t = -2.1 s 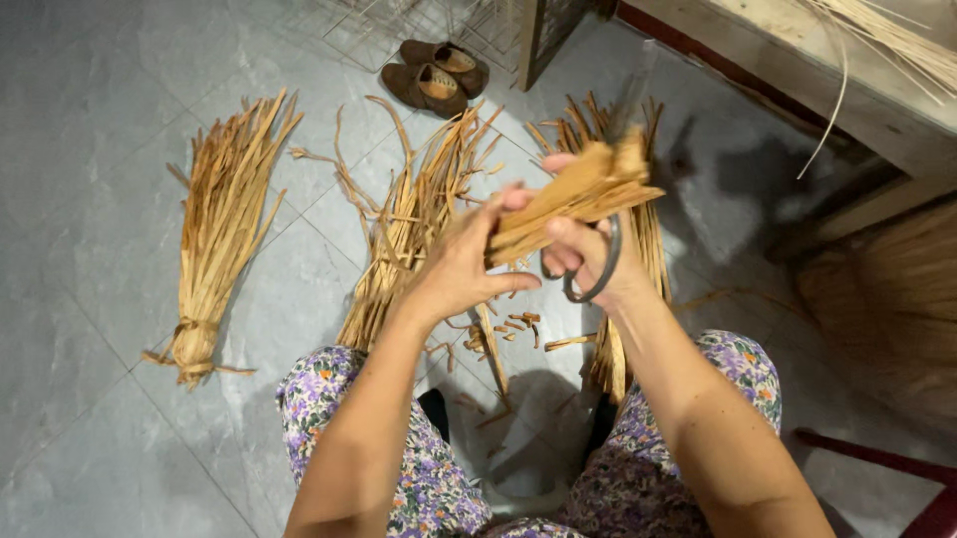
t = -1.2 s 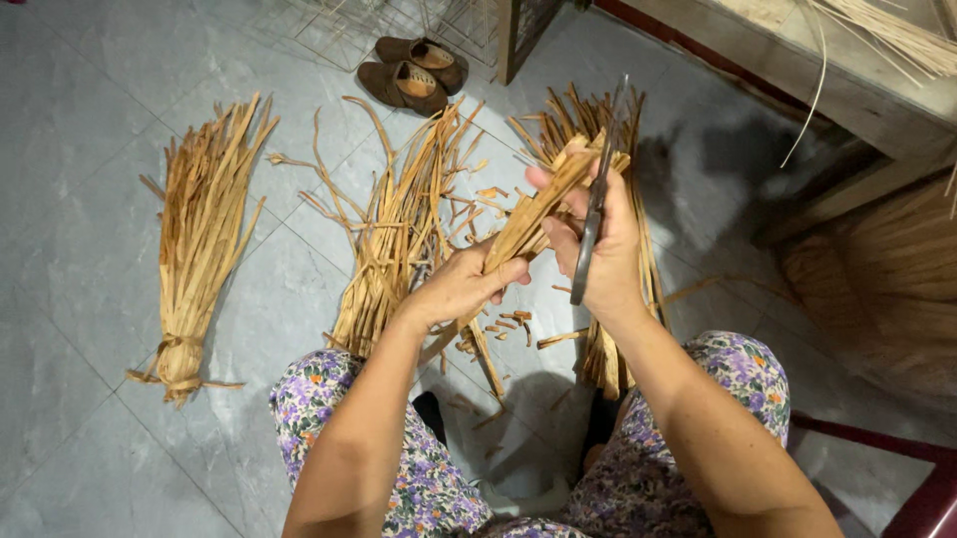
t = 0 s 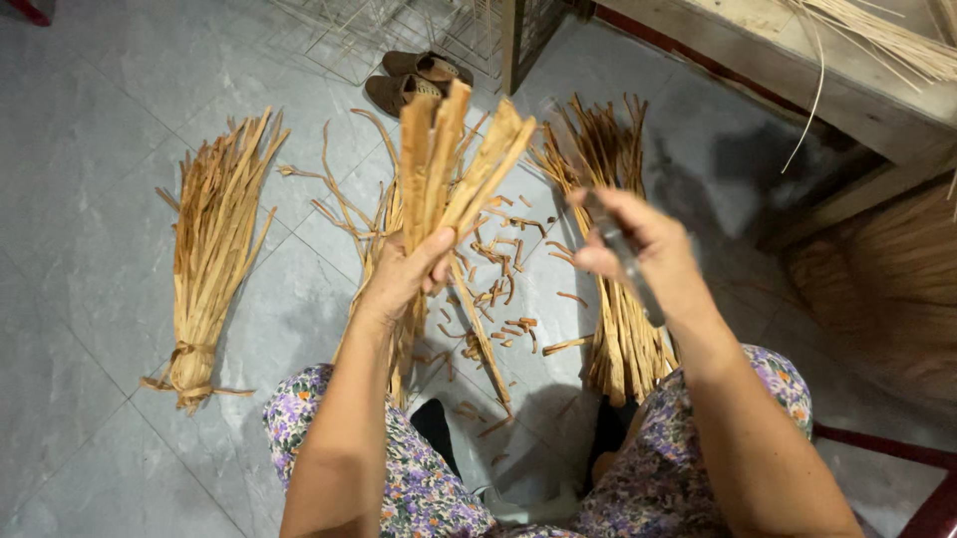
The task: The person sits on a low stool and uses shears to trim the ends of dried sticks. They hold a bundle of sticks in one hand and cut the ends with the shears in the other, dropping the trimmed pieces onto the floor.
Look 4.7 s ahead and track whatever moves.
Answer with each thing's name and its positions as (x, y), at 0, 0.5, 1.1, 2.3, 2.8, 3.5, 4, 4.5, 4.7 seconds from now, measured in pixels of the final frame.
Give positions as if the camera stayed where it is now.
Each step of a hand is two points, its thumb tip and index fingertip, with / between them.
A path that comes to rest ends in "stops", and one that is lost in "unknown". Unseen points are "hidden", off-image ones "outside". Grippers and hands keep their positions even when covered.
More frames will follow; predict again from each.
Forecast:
metal shears: (601, 221) (574, 222) (576, 222) (561, 236) (610, 189) (679, 191) (688, 266) (733, 247) (802, 221)
bunch of dried sticks: (426, 232) (415, 233) (421, 240) (452, 260) (462, 252) (543, 226) (458, 232) (432, 256) (359, 284)
left hand: (450, 232)/(450, 254) (441, 238)/(435, 260) (449, 253)/(441, 272) (469, 294)/(471, 281) (484, 282)/(486, 268) (531, 269)/(574, 268) (283, 182)/(302, 185) (249, 169)/(278, 153) (287, 188)/(320, 176)
right hand: (577, 259)/(581, 200) (556, 262)/(562, 213) (558, 257)/(562, 228) (552, 277)/(562, 211) (572, 241)/(593, 174) (602, 209)/(647, 142) (651, 233)/(660, 202) (709, 220)/(704, 228) (775, 198)/(776, 198)

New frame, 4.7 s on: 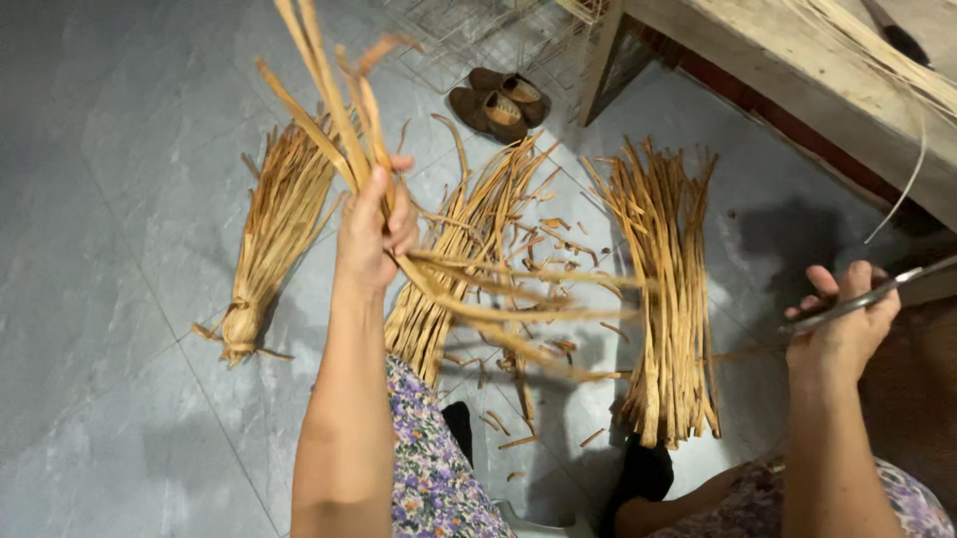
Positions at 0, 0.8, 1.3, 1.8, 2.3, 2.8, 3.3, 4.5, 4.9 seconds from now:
metal shears: (879, 291) (608, 268) (658, 241) (682, 245) (681, 233) (683, 231) (681, 234) (695, 231) (760, 228)
bunch of dried sticks: (422, 272) (467, 271) (464, 274) (484, 276) (498, 304) (482, 306) (473, 307) (635, 287) (676, 293)
left hand: (377, 170)/(407, 164) (510, 259)/(522, 253) (505, 263)/(503, 272) (522, 281)/(518, 240) (529, 320)/(535, 293) (502, 323)/(515, 293) (490, 320)/(499, 308) (663, 369)/(648, 307) (670, 365)/(672, 346)
right hand: (853, 262)/(853, 263) (591, 309)/(590, 254) (638, 279)/(637, 233) (651, 273)/(657, 235) (682, 261)/(660, 226) (673, 256)/(660, 225) (667, 271)/(656, 231) (652, 252)/(664, 208) (744, 198)/(750, 204)

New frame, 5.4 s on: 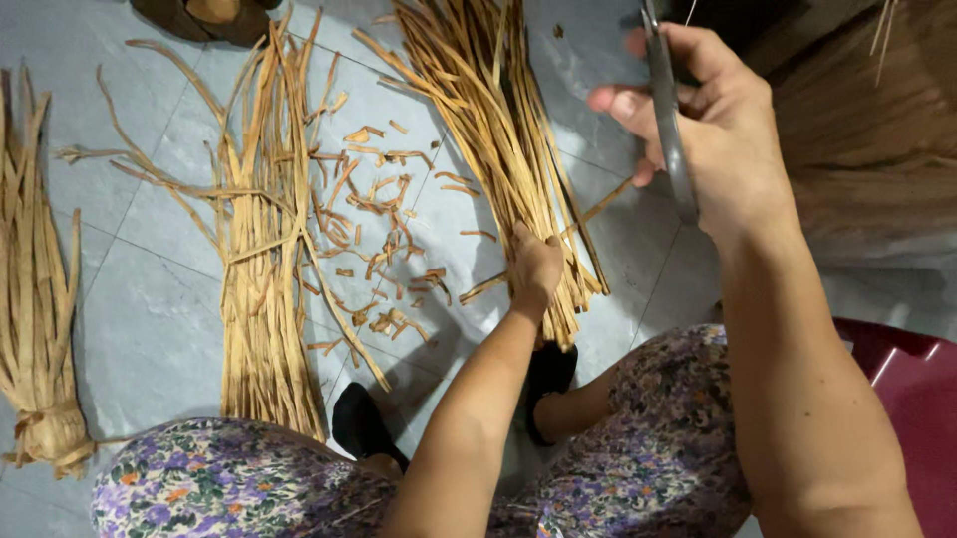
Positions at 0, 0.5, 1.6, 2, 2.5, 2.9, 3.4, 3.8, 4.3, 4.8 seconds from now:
metal shears: (659, 67) (634, 72) (488, 82) (493, 87) (478, 95) (337, 316) (362, 285) (419, 191) (493, 148) (434, 242)
bunch of dried sticks: hidden hidden (305, 253) (335, 251) (283, 246) (227, 277) (321, 282) (355, 294) (334, 303) (319, 347)
left hand: (552, 239)/(517, 221) (526, 244)/(495, 221) (344, 327)/(311, 341) (389, 350)/(356, 344) (281, 239)/(293, 229) (185, 239)/(203, 219) (302, 266)/(356, 243) (390, 367)/(251, 273) (363, 344)/(368, 298) (322, 350)/(367, 299)
right hand: (619, 97)/(633, 41) (599, 102)/(606, 55) (472, 116)/(463, 77) (485, 128)/(471, 85) (457, 149)/(449, 90) (353, 416)/(320, 311) (333, 322)/(318, 247) (353, 279)/(341, 192) (471, 230)/(435, 94) (433, 292)/(388, 186)

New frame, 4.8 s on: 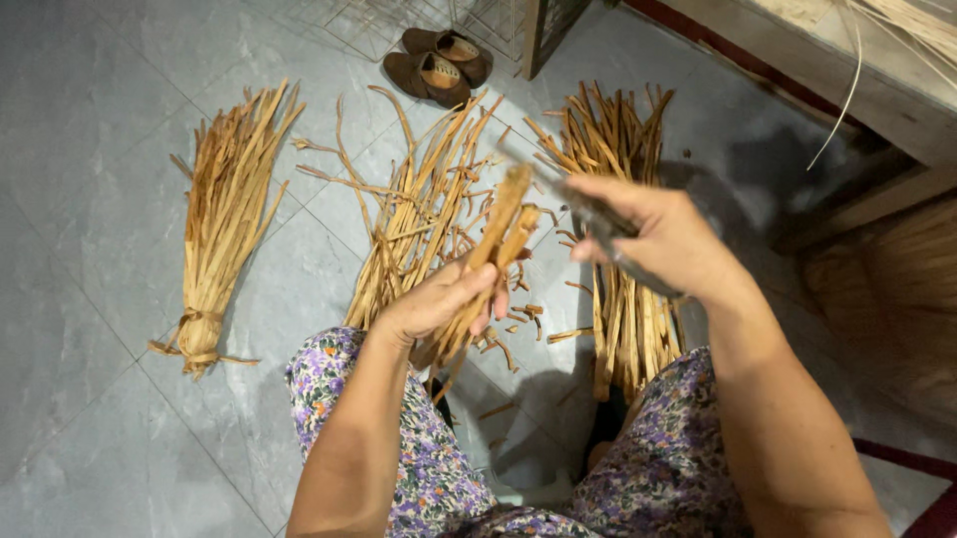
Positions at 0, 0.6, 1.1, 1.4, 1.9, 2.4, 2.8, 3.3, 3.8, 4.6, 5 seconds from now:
metal shears: (595, 217) (576, 171) (592, 150) (613, 192) (572, 210) (574, 216) (570, 215) (594, 181) (609, 173) (574, 184) (675, 170)
bunch of dried sticks: (481, 272) (495, 277) (499, 278) (461, 249) (458, 247) (438, 242) (431, 243) (432, 249) (461, 259) (528, 259) (534, 231)
left hand: (490, 268)/(520, 256) (501, 280)/(531, 285) (507, 288)/(534, 290) (478, 250)/(488, 255) (466, 242)/(483, 238) (453, 238)/(459, 246) (450, 237)/(451, 248) (462, 252)/(463, 241) (487, 265)/(490, 258) (557, 281)/(528, 239) (484, 233)/(553, 227)
right hand: (583, 249)/(577, 174) (531, 236)/(559, 159) (560, 204)/(584, 137) (590, 234)/(593, 162) (572, 260)/(564, 198) (568, 266)/(559, 207) (566, 263)/(558, 210) (585, 226)/(579, 179) (580, 224)/(583, 167) (525, 225)/(553, 156) (586, 209)/(633, 145)

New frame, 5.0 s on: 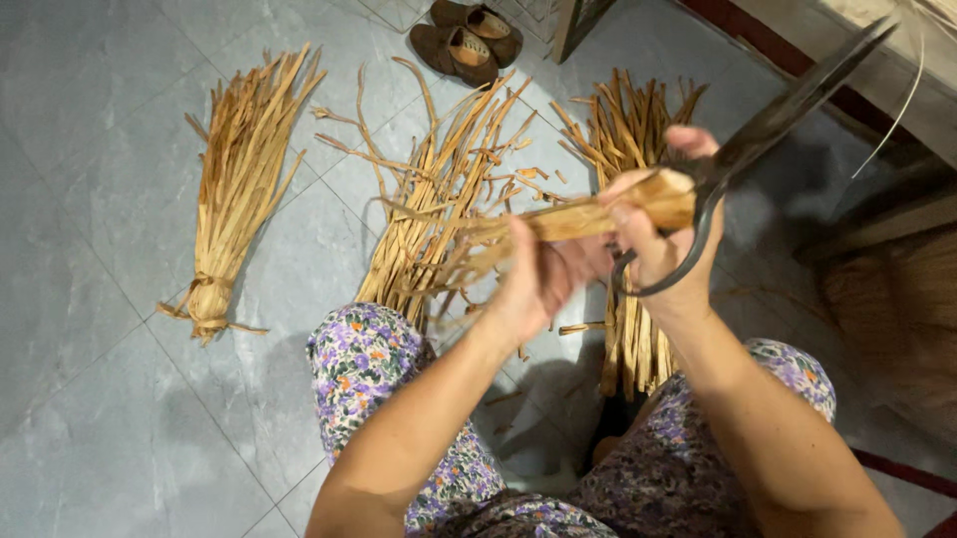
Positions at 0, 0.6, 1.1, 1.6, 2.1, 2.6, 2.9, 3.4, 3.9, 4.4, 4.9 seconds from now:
metal shears: (718, 167) (706, 228) (745, 195) (634, 198) (610, 198) (706, 166) (694, 176) (700, 168) (657, 186) (628, 192) (625, 175)
bunch of dried sticks: (561, 221) (413, 195) (359, 183) (428, 188) (474, 210) (477, 208) (493, 223) (485, 225) (426, 210) (455, 213) (458, 209)
left hand: (509, 219)/(579, 219) (262, 143)/(278, 133) (337, 141)/(376, 126) (441, 194)/(454, 203) (487, 224)/(481, 247) (486, 222)/(481, 196) (490, 243)/(502, 200) (479, 244)/(494, 201) (444, 216)/(445, 207) (465, 227)/(464, 193) (462, 227)/(468, 205)
right hand: (620, 203)/(675, 139) (669, 214)/(668, 212) (707, 186)/(717, 180) (607, 238)/(615, 180) (593, 243)/(592, 194) (659, 203)/(672, 157) (663, 216)/(671, 163) (667, 205)/(673, 171) (636, 225)/(629, 192) (602, 222)/(601, 192) (599, 206)/(604, 179)

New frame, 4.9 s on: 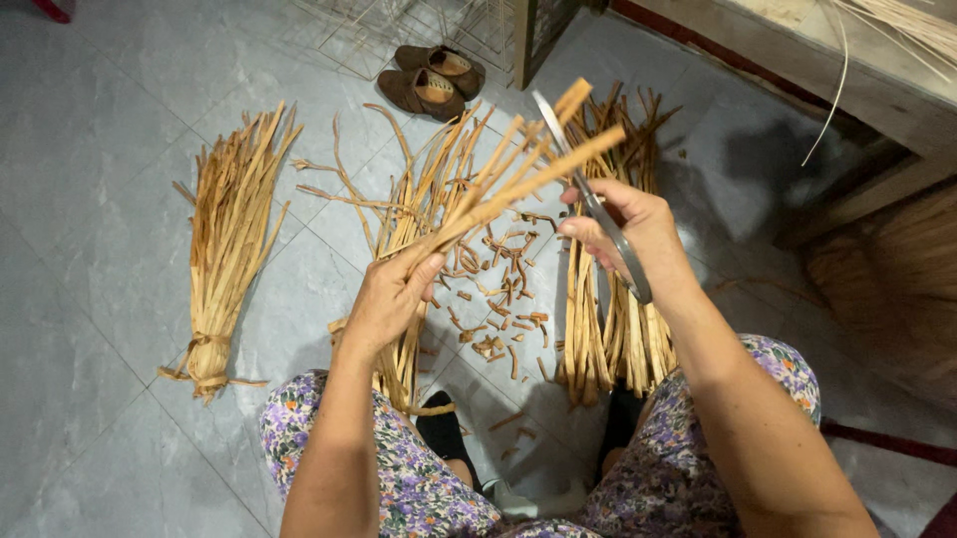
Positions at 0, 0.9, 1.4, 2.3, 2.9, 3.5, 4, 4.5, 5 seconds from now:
metal shears: (586, 194) (624, 236) (715, 176) (848, 189) (801, 176) (728, 164) (657, 166) (658, 160) (663, 156)
bunch of dried sticks: (434, 244) (588, 227) (618, 246) (640, 204) (623, 248) hidden hidden hidden hidden
small bunch of dried sticks: hidden hidden hidden hidden hidden (434, 259) (443, 272) (434, 261) (457, 255)
left hand: (439, 260)/(444, 238) (564, 268)/(518, 168) (644, 280)/(635, 271) (649, 147)/(637, 156) (650, 296)/(609, 276) (442, 329)/(412, 322) (431, 371)/(411, 365) (444, 316)/(442, 310) (432, 354)/(420, 336)
right hand: (564, 227)/(567, 200) (566, 251)/(582, 194) (677, 200)/(720, 147) (802, 214)/(839, 166) (764, 207)/(788, 161) (701, 190)/(717, 149) (638, 194)/(649, 158) (644, 187)/(646, 153) (651, 191)/(652, 151)

